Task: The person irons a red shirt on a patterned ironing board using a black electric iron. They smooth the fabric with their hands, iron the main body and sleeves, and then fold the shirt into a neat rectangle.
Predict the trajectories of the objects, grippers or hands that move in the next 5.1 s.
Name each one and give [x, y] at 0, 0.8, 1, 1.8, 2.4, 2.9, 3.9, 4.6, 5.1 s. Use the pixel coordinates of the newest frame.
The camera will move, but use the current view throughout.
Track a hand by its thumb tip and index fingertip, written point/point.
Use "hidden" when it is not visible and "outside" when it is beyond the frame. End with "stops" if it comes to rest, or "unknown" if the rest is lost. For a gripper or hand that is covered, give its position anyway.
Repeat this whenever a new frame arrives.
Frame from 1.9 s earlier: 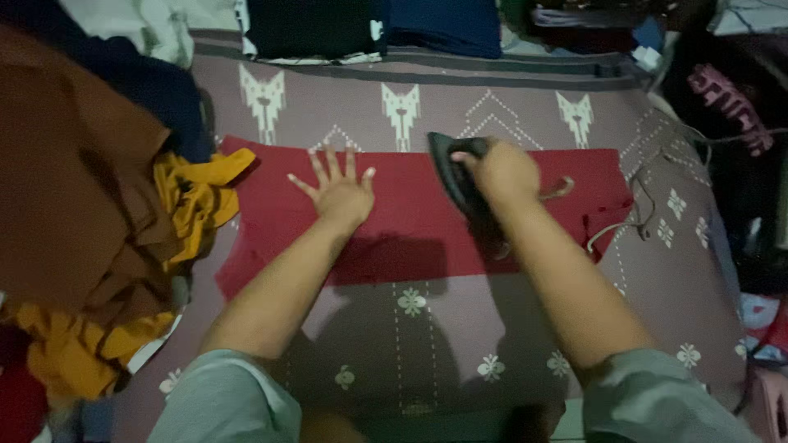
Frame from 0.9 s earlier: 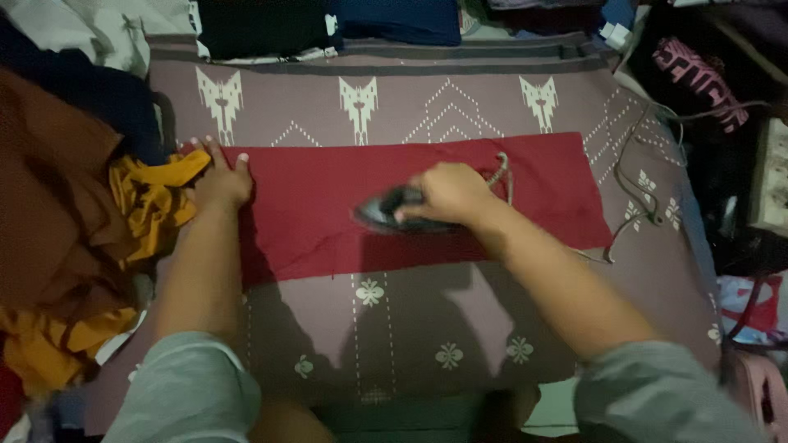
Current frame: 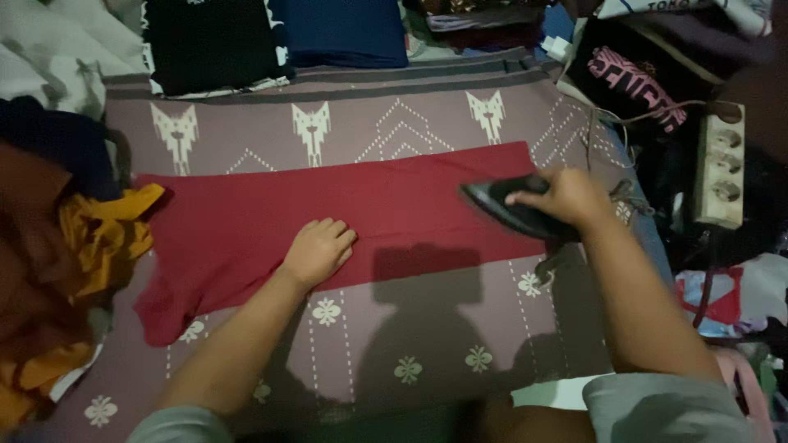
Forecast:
red shirt: [351, 221] [349, 224] [350, 228] [356, 230] [345, 220] [348, 228] [336, 229] [346, 218] [348, 221]
black electric iron: [522, 207] [496, 185] [460, 178] [528, 166] [468, 210] [549, 212] [470, 154] [458, 219] [450, 228]
left hand: [350, 250]/[350, 240] [370, 208]/[348, 183] [370, 207]/[347, 183] [399, 189]/[382, 164] [330, 214]/[302, 191] [389, 220]/[368, 189] [412, 241]/[411, 225] [344, 240]/[332, 230] [333, 238]/[319, 231]
right hand: [510, 204]/[536, 186] [487, 188]/[508, 168] [450, 179]/[468, 156] [517, 148]/[554, 128] [457, 213]/[482, 198] [534, 193]/[568, 189] [459, 150]/[485, 134] [457, 222]/[477, 198] [438, 227]/[458, 203]

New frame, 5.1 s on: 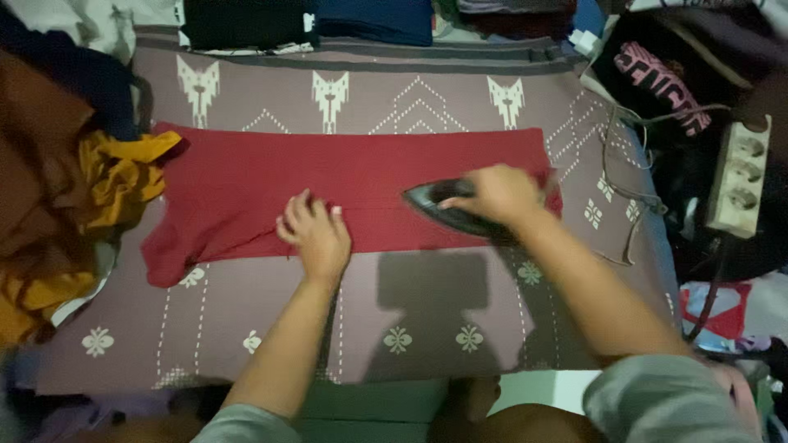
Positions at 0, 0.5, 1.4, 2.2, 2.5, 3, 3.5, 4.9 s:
red shirt: [355, 194] [359, 189] [366, 192] [356, 191] [344, 188] [339, 190] [347, 200] [359, 199]
black electric iron: [458, 207] [548, 196] [614, 210] [608, 129] [589, 126] [484, 162] stops
left hand: [338, 209]/[325, 201] [434, 207]/[419, 171] [480, 236]/[475, 196] [404, 270]/[421, 248] [287, 265]/[298, 236] [165, 270]/[171, 242] [143, 142]/[179, 144] [204, 179]/[183, 167]
right hand: [444, 209]/[467, 188] [539, 193]/[558, 174] [605, 199]/[631, 188] [601, 157]/[608, 158] [593, 162]/[595, 164] [295, 246]/[292, 232] [260, 191]/[261, 187] [263, 173]/[295, 138]

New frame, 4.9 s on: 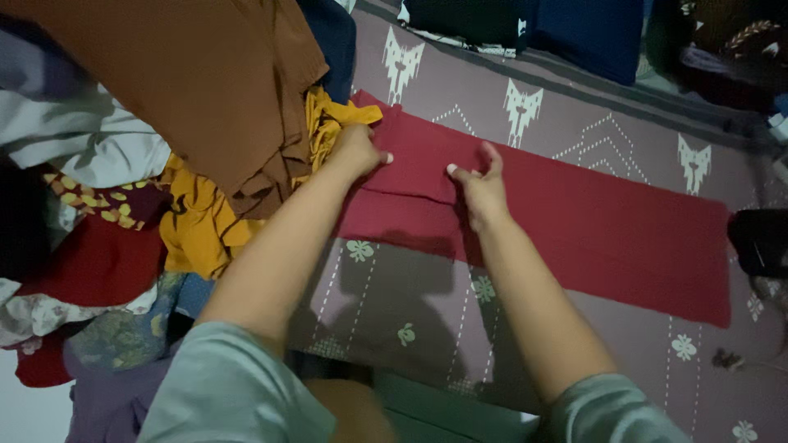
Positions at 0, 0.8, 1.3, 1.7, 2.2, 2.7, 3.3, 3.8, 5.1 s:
black electric iron: [761, 242] [761, 242] [761, 242] [761, 242] [761, 242] hidden hidden hidden outside
left hand: [389, 161]/[374, 145] [361, 196]/[362, 192] [379, 148]/[361, 162] [375, 156]/[363, 150] [357, 187]/[362, 154] [359, 196]/[362, 159] [366, 187]/[358, 158] [353, 171]/[345, 154] [391, 193]/[374, 155]
right hand: [450, 172]/[484, 147] [444, 223]/[445, 221] [462, 170]/[462, 158] [454, 178]/[442, 156] [395, 172]/[389, 146] [378, 162]/[385, 128] [377, 162]/[385, 130] [392, 202]/[389, 166] [757, 203]/[779, 211]

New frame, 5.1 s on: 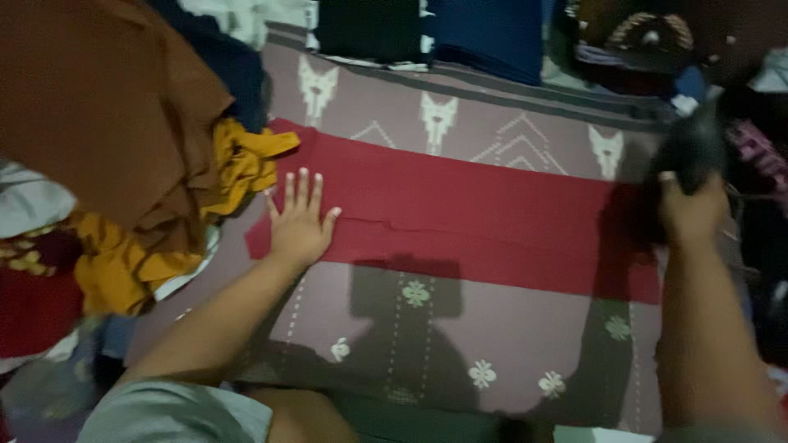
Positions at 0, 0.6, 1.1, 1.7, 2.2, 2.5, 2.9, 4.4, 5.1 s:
red shirt: [456, 221] [455, 212] [450, 211] [459, 215] [462, 215] [452, 215] [452, 215] [480, 222] [447, 233]
black electric iron: [689, 166] [331, 199] [333, 181] [340, 161] [342, 182] [319, 184] [309, 234] [418, 164] outside
left hand: [336, 208]/[313, 173] [288, 205]/[277, 189] [299, 204]/[281, 194] [301, 207]/[285, 195] [298, 209]/[283, 195] [273, 187]/[271, 189] [238, 153]/[247, 159] [342, 198]/[319, 165] [458, 242]/[449, 204]
right hand: [667, 172]/[690, 177] [320, 190]/[355, 175] [320, 164]/[356, 156] [330, 129]/[364, 128] [329, 153]/[364, 152] [299, 157]/[332, 155] [303, 230]/[337, 214] [405, 135]/[440, 130] [785, 264]/outside

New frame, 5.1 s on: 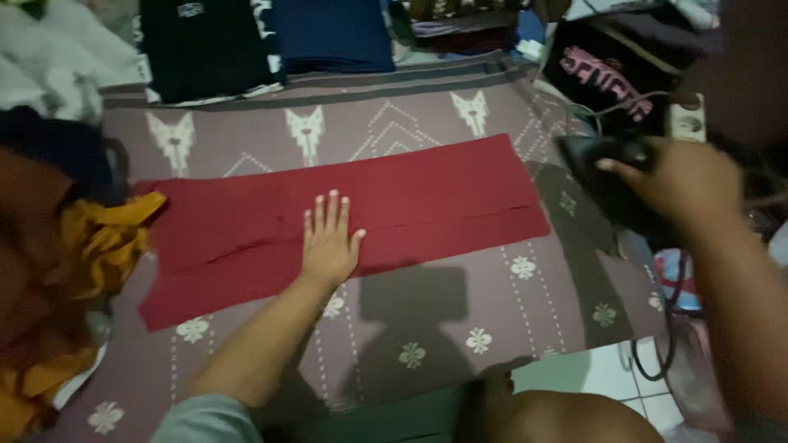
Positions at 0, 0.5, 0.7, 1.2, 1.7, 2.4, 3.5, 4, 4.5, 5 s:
red shirt: [345, 224] [364, 213] [362, 214] [349, 221] [361, 224] [360, 221] [346, 220] [319, 223] [364, 222] [345, 222]
black electric iron: [622, 185] [426, 182] [473, 161] [586, 159] [639, 122] [620, 117] stops
left hand: [361, 230]/[343, 197] [364, 231]/[324, 213] [389, 210]/[364, 182] [421, 209]/[405, 171] [491, 175]/[469, 143] [475, 245]/[465, 210] [447, 175]/[450, 160] [391, 235]/[374, 205] [485, 151]/[449, 138] [428, 193]/[445, 184]
right hand: [602, 170]/[648, 157] [400, 182]/[424, 164] [449, 148]/[476, 142] [575, 136]/[604, 148] [615, 153]/[625, 144] [550, 197]/[552, 196] [485, 189]/[485, 170] [419, 198]/[428, 160] [510, 156]/[483, 155] [481, 149]/[453, 144]

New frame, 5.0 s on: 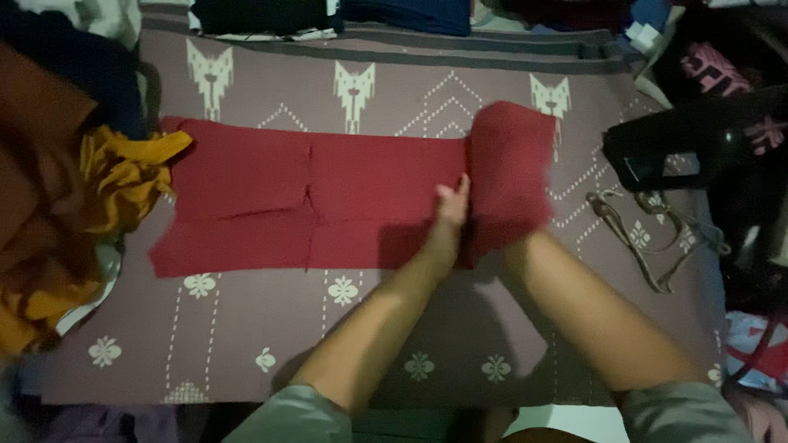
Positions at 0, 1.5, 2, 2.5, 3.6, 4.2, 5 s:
red shirt: [351, 202] [314, 192] [297, 201] [289, 199] [296, 200] [290, 188] [283, 186]
black electric iron: [677, 144] [677, 144] [662, 154] [416, 209] [317, 215] [274, 232] [420, 214]
left hand: [443, 187]/[466, 178] [426, 198]/[415, 157] [406, 202]/[395, 160] [328, 238]/[333, 193] [311, 186]/[313, 168] [272, 172]/[273, 156] [330, 224]/[328, 175]
right hand: [511, 148]/[482, 136] [454, 246]/[470, 201] [654, 163]/[676, 157] [432, 162]/[459, 167] [360, 189]/[393, 191] [322, 208]/[354, 207] [450, 184]/[481, 190]

